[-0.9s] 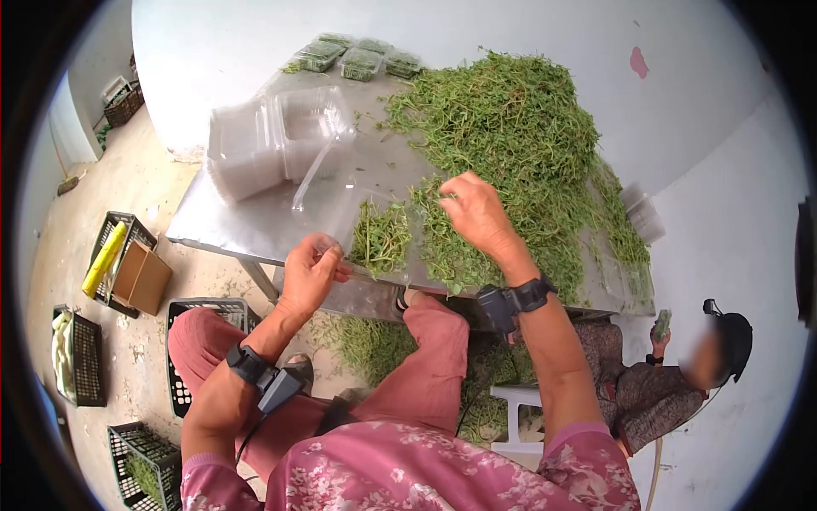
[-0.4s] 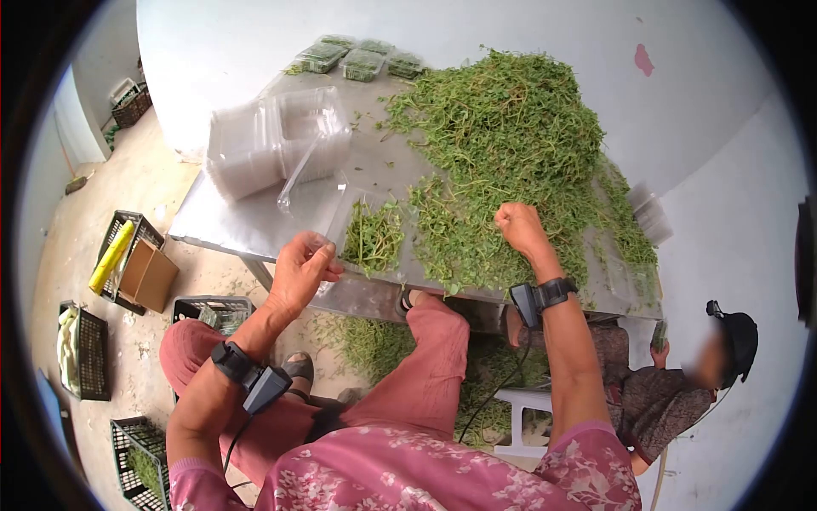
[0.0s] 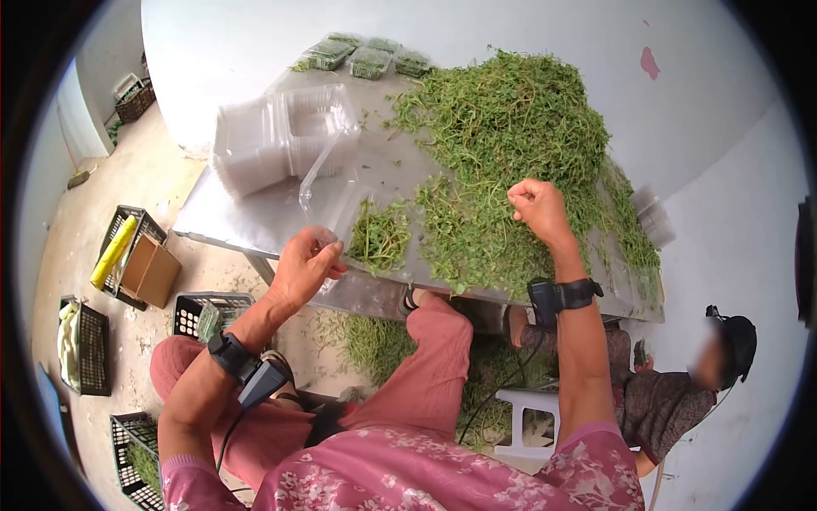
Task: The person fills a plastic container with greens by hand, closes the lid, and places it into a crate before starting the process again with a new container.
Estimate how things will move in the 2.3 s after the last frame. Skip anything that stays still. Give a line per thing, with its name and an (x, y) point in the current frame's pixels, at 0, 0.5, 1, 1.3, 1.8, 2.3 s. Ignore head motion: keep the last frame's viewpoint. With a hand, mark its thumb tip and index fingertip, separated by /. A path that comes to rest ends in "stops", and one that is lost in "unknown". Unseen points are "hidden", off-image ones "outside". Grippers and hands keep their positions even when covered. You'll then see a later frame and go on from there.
small bunch of green sprigs: (503, 208) (434, 177) (373, 235) (363, 233) (390, 219) (402, 218)
right hand: (510, 196)/(509, 196) (455, 155)/(452, 152) (379, 245)/(376, 238) (367, 236)/(362, 224) (416, 211)/(410, 198) (423, 205)/(419, 194)

